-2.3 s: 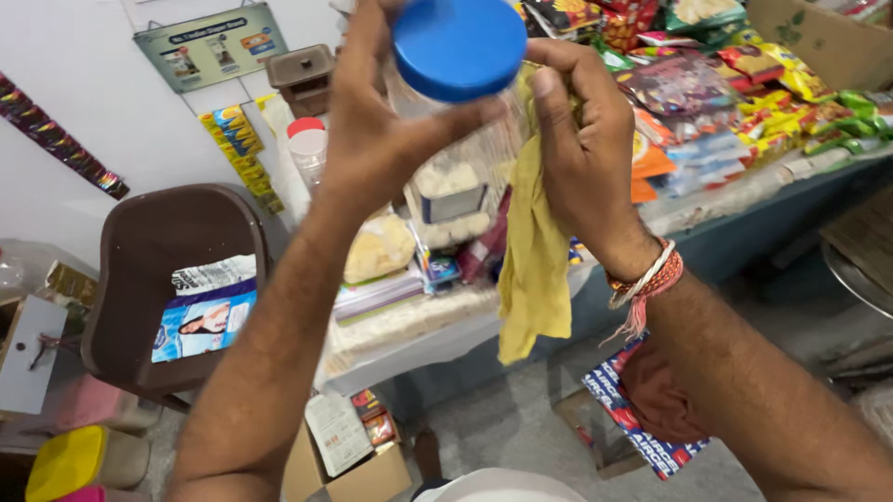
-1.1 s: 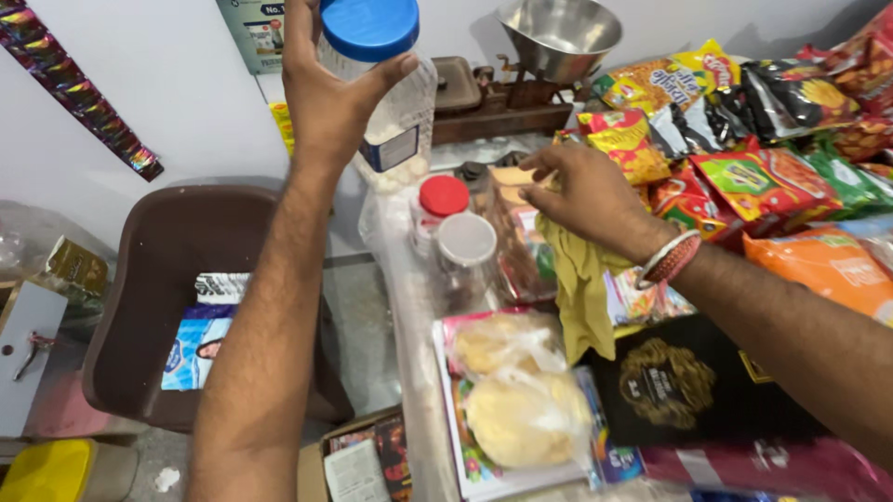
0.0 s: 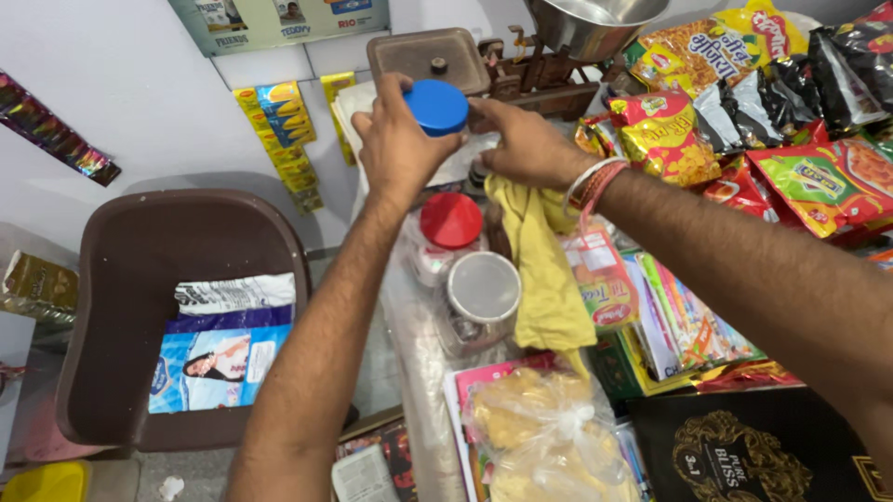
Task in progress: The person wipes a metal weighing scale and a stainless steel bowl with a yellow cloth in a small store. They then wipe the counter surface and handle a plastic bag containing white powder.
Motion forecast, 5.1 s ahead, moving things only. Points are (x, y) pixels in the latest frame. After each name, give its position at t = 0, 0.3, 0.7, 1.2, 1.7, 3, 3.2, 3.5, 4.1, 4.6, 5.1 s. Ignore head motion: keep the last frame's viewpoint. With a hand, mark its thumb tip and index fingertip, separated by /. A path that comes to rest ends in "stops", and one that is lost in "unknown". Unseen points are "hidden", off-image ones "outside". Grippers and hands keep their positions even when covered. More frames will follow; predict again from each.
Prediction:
yellow cloth: (541, 265) (541, 290) (540, 293) (562, 301) (560, 341) (542, 355) (547, 360) (547, 362) (543, 371) (671, 335) (870, 483)
clear jar with white lid: (479, 304) (479, 304) (479, 304) (479, 304) (479, 304) (471, 306) (471, 321) (473, 322) (470, 320) (518, 219) (609, 220)
left hand: (460, 142)/(405, 82) (453, 148)/(401, 95) (458, 149)/(399, 93) (448, 157)/(402, 103) (420, 174)/(364, 148) (455, 256)/(441, 196) (455, 255)/(442, 196) (460, 260)/(445, 206) (456, 253)/(444, 210) (485, 353)/(434, 231) (506, 386)/(493, 241)
right hand: (483, 162)/(473, 102) (492, 192)/(486, 152) (503, 205)/(492, 172) (546, 217)/(540, 175) (507, 305)/(507, 240) (498, 329)/(473, 248) (508, 345)/(446, 283) (512, 351)/(452, 286) (492, 350)/(451, 271) (615, 249)/(597, 95) (881, 295)/(833, 107)

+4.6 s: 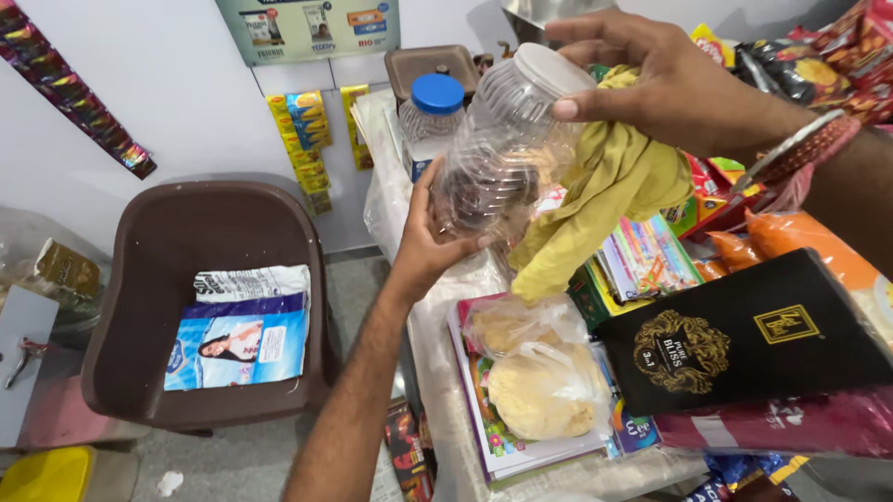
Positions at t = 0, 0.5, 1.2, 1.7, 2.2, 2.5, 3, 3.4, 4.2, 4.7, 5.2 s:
clear jar with blue lid: (431, 125) (431, 125) (431, 125) (431, 125) (431, 125) (431, 125) (431, 125) (431, 125) (431, 125) (432, 126) (447, 179)
yellow cloth: (603, 188) (703, 228) (694, 245) (603, 266) (569, 287) (565, 289) (567, 286) (572, 287) (551, 248) (495, 172) (517, 195)
small jar with red lid: hidden hidden (453, 209) (453, 209) (453, 209) (453, 209) (452, 206) (452, 208) (450, 208) (380, 171) (387, 127)
clear jar with white lid: (505, 146) (566, 125) (562, 169) (501, 203) (471, 237) (471, 249) (474, 252) stops
left hand: (483, 240)/(444, 159) (497, 231)/(488, 153) (565, 272)/(533, 190) (491, 275)/(459, 211) (460, 294)/(432, 232) (450, 295)/(429, 238) (456, 216)/(448, 165) (455, 222)/(454, 174) (460, 227)/(449, 180) (402, 201)/(365, 155) (413, 147)/(379, 104)
right hand: (562, 123)/(549, 36) (669, 87)/(649, 11) (618, 157)/(591, 58) (532, 214)/(528, 127) (493, 250)/(486, 185) (492, 262)/(483, 200) (491, 266)/(488, 203) (495, 268)/(492, 203) (476, 197)/(482, 143) (423, 124)/(440, 67) (454, 181)/(463, 119)

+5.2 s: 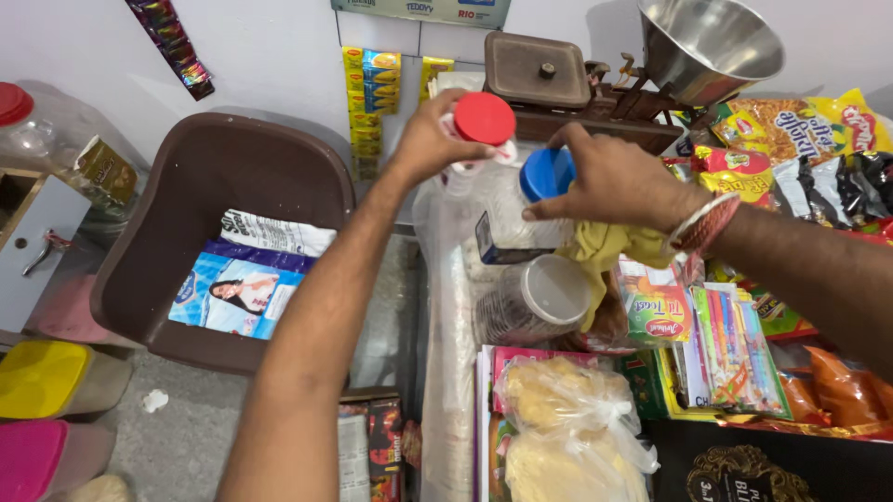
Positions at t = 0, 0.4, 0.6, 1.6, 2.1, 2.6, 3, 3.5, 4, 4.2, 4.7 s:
yellow cloth: (603, 254) (613, 259) (613, 259) (616, 265) (614, 268) (610, 265) (611, 268) (627, 270) (605, 367) (601, 366) (593, 366)
small jar with red lid: (477, 137) (509, 168) (509, 169) stops
left hand: (491, 157)/(466, 95) (504, 191)/(510, 144) (502, 191)/(512, 147) (503, 194)/(508, 146) (438, 155)/(435, 150) (437, 157)/(435, 157) (408, 180)/(397, 159) (489, 175)/(499, 136) (484, 257)/(478, 226) (513, 305)/(504, 256) (515, 316)/(490, 252)
right hand: (533, 216)/(563, 144) (534, 221)/(568, 149) (534, 220)/(569, 150) (539, 230)/(566, 149) (537, 230)/(560, 153) (537, 228)/(561, 155) (538, 230)/(562, 152) (564, 222)/(612, 129) (557, 322)/(573, 270) (561, 323)/(574, 273) (570, 320)/(588, 260)

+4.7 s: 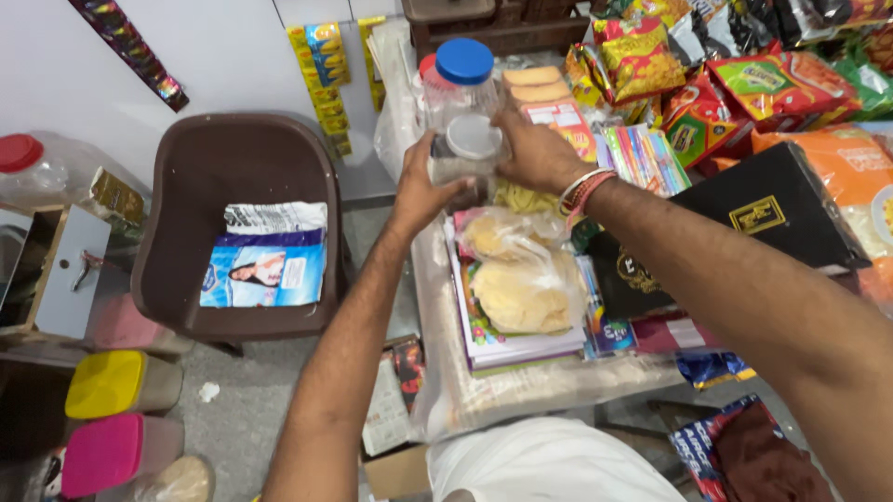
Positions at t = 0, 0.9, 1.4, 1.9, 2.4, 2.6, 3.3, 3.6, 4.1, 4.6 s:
yellow cloth: (526, 198) (593, 250) (614, 276) (639, 356) (601, 378) stops
left hand: (463, 183)/(429, 136) (444, 222)/(442, 214) (442, 222)/(443, 224) (440, 224)/(450, 226) (441, 191)/(459, 217) (445, 192)/(463, 220) (453, 202)/(457, 231) (451, 200)/(457, 226) (451, 201)/(453, 232) (461, 215)/(452, 241)
right hand: (498, 164)/(500, 113) (588, 208)/(596, 193) (601, 222)/(611, 205) (597, 311)/(600, 304) (570, 365)/(592, 335) (561, 371)/(589, 337) (561, 375)/(590, 347) (562, 375)/(588, 345) (565, 378)/(590, 349) (566, 368)/(600, 337)

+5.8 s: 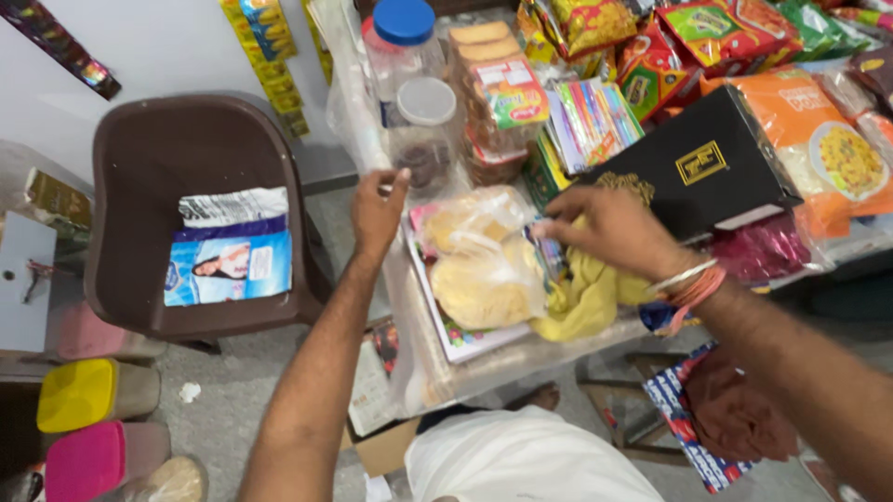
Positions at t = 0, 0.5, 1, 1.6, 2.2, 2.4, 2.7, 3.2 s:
clear jar with blue lid: (405, 53) (405, 53) (405, 53) (400, 65) (402, 78) stops
yellow cloth: (586, 296) (534, 203) (518, 164) (466, 109) (480, 109) (496, 134) (532, 170) (512, 150)
small jar with red lid: (374, 42) (374, 42) (374, 42) (374, 42) (374, 42) (374, 42) (384, 46) (388, 58)
clear jar with white lid: (424, 132) (426, 132) (435, 155) (438, 159) (439, 173) stops
left hand: (411, 176)/(396, 178) (445, 137)/(396, 90) (444, 161)/(405, 110) (446, 173)/(405, 118) (370, 107)/(347, 94) (376, 68)/(343, 39) (399, 63)/(377, 24) (401, 76)/(383, 42)
right hand: (539, 237)/(552, 213) (478, 107)/(478, 81) (453, 95)/(457, 54) (400, 64)/(397, 5) (412, 69)/outside (458, 79)/(471, 40) (507, 124)/(514, 99) (461, 91)/(472, 60)

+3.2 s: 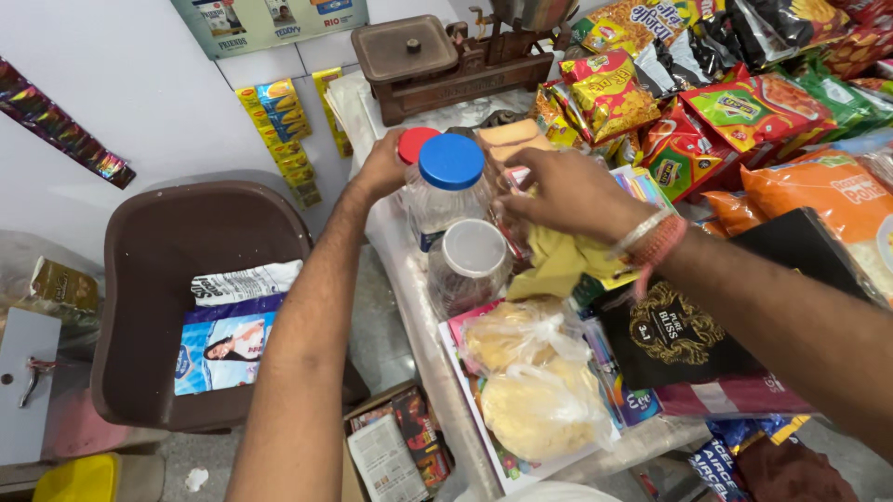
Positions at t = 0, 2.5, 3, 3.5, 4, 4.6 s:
yellow cloth: (561, 262) outside outside outside (153, 417) (270, 321)
small jar with red lid: (414, 156) hidden hidden hidden hidden (406, 178)
left hand: (425, 167)/(405, 132) outside outside outside (121, 445)/(170, 369) (200, 319)/(187, 299)
right hand: (504, 205)/(511, 168) outside outside outside (149, 415)/(152, 372) (265, 314)/(279, 303)

